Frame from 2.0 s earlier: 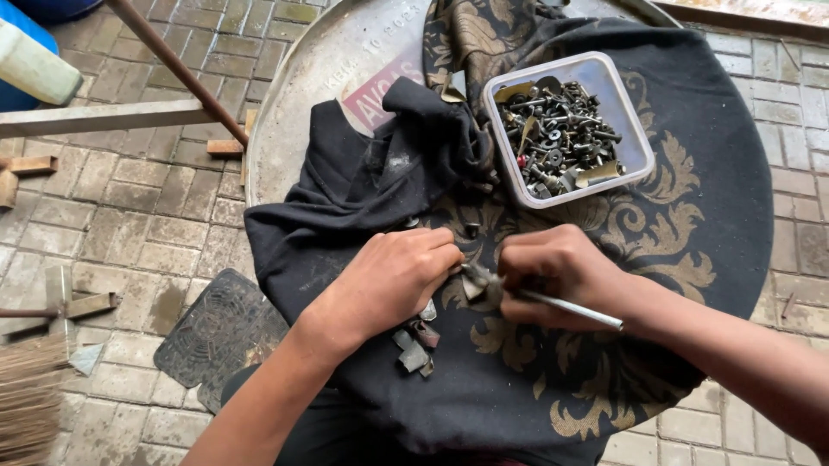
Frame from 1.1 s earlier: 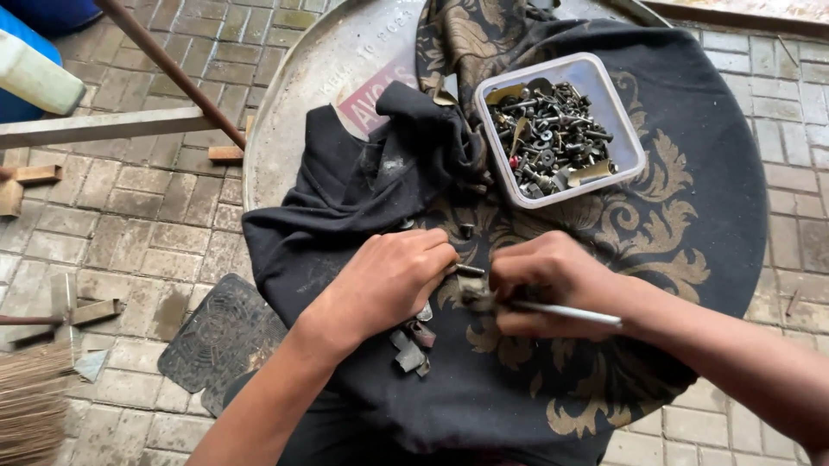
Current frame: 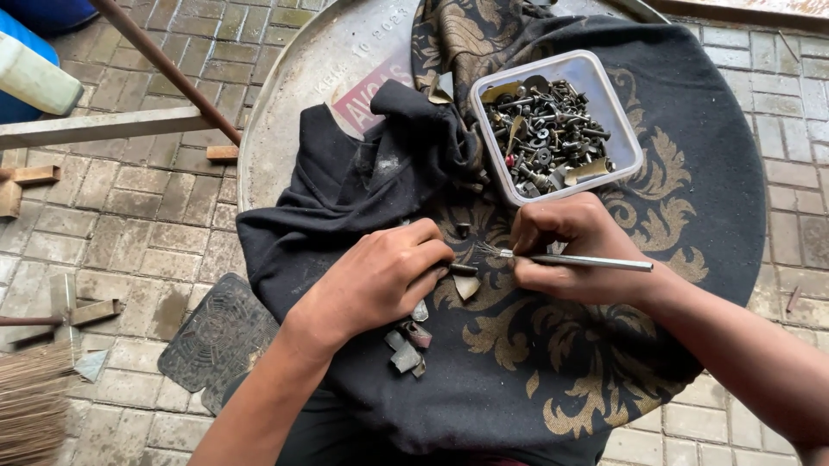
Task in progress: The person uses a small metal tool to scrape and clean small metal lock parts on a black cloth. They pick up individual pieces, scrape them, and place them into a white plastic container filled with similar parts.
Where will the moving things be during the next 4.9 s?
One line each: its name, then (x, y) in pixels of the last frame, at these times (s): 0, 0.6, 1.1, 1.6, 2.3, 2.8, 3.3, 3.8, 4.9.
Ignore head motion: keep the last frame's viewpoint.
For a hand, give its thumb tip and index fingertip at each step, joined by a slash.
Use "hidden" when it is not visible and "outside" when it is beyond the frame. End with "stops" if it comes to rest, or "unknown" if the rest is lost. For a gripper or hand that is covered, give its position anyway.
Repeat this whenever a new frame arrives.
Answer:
thin metal-handled wire brush: (570, 260) (549, 302) (548, 302) (545, 309) (551, 295) (554, 292) (554, 300) (547, 297) (566, 266)
left hand: (441, 268)/(439, 266) (450, 274)/(442, 278) (452, 275)/(442, 273) (448, 281)/(438, 279) stops
right hand: (507, 258)/(529, 256) (497, 302)/(511, 297) (493, 301)/(512, 298) (484, 311)/(507, 304) (493, 298)/(512, 295) (493, 299)/(517, 296) (497, 304)/(517, 301) (498, 298)/(521, 298) (501, 258)/(522, 271)

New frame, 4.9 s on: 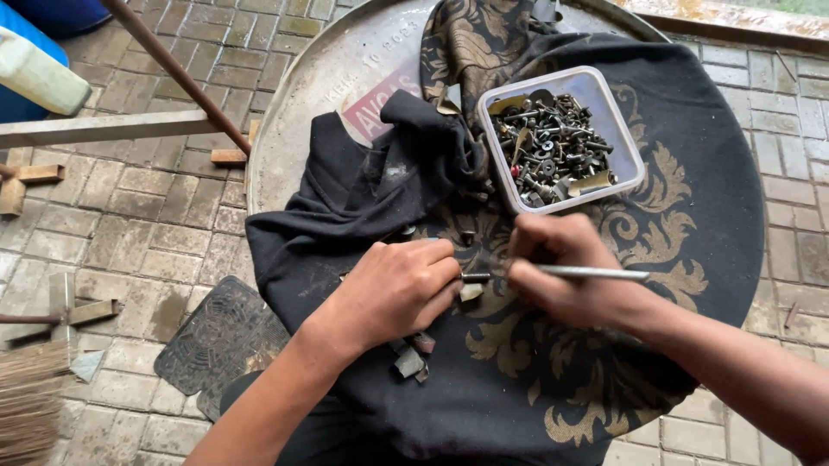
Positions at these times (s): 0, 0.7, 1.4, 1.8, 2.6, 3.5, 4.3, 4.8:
thin metal-handled wire brush: (570, 272) (559, 271) (557, 272) (557, 273) (545, 287) (550, 293) (561, 256) (546, 309)
right hand: (507, 263)/(527, 276) (501, 271)/(511, 277) (494, 284)/(511, 286) (493, 294)/(508, 292) (481, 297)/(500, 295) (479, 303)/(508, 298) (493, 262)/(513, 257) (488, 313)/(512, 308)

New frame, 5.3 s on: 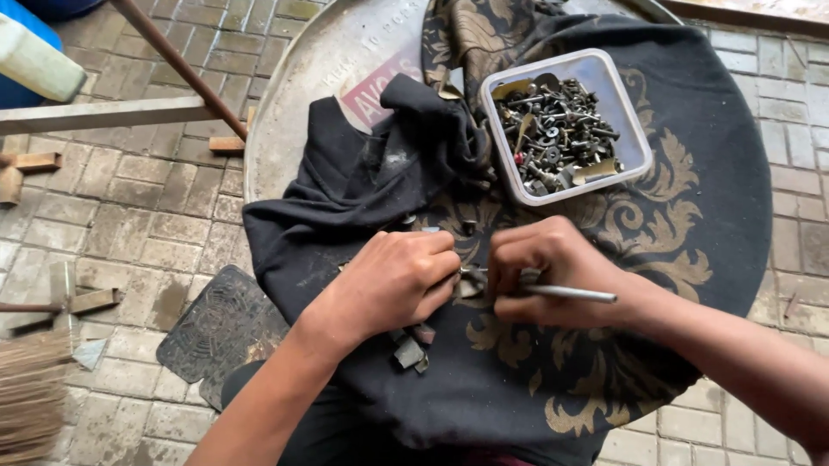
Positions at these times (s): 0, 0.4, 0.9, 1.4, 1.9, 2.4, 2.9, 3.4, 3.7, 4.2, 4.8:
thin metal-handled wire brush: (547, 290) (566, 265) (561, 233) (572, 236) (567, 239) (540, 264) (541, 263) (543, 275) (533, 276) (548, 278) (537, 288)
small metal lock part with shaft: (470, 272) (472, 273) (472, 272) (465, 279) (462, 280) (461, 286) (461, 288) (462, 285) (459, 287) stops
right hand: (492, 304)/(513, 302) (504, 288)/(515, 287) (511, 248)/(505, 244) (509, 208)/(518, 259) (501, 218)/(516, 269) (467, 245)/(503, 283) (469, 241)/(506, 280) (467, 258)/(502, 286) (467, 263)/(504, 283) (473, 263)/(511, 293) (465, 275)/(512, 291)

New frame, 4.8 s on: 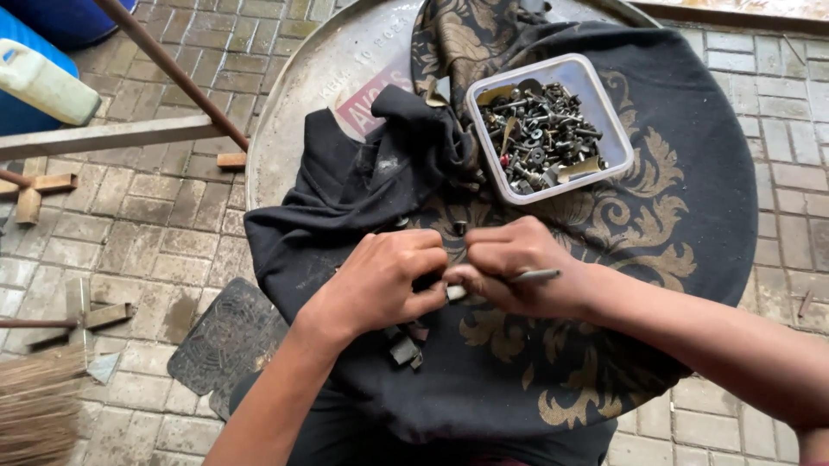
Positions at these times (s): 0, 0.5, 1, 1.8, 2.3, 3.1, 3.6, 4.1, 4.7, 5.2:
thin metal-handled wire brush: (521, 278) (518, 269) (515, 265) (517, 259) (541, 240) (516, 250) (521, 227) (511, 221) (510, 249) (516, 240)
right hand: (452, 268)/(499, 282) (453, 261)/(491, 275) (455, 255)/(493, 271) (454, 245)/(492, 266) (464, 238)/(504, 269) (452, 238)/(500, 254) (475, 244)/(476, 232) (473, 249)/(463, 233) (469, 272)/(468, 273) (474, 260)/(474, 268)

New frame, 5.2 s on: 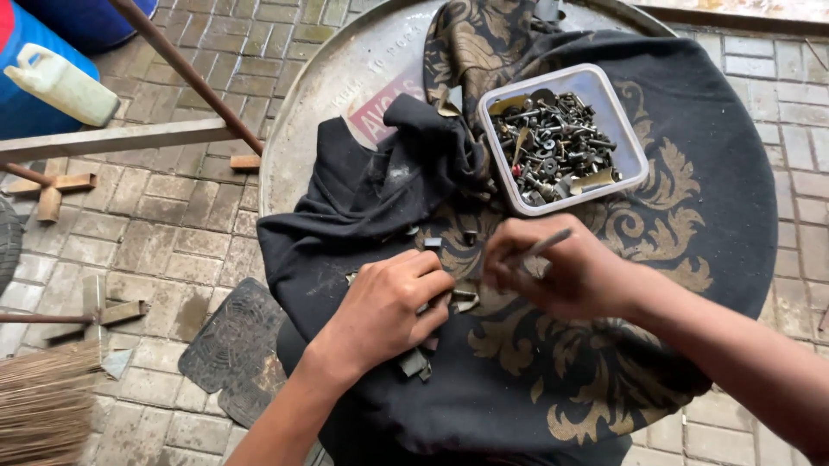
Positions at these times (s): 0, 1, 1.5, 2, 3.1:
thin metal-handled wire brush: (528, 252) (515, 246) (511, 241) (521, 238) (511, 263)
left hand: (453, 295)/(431, 300) (445, 297)/(441, 293) (441, 297)/(445, 293) (441, 294)/(445, 292) (443, 296)/(454, 286)
right hand: (485, 272)/(485, 280) (481, 265)/(474, 261) (481, 265)/(481, 264) (479, 268)/(479, 263) (468, 293)/(466, 294)

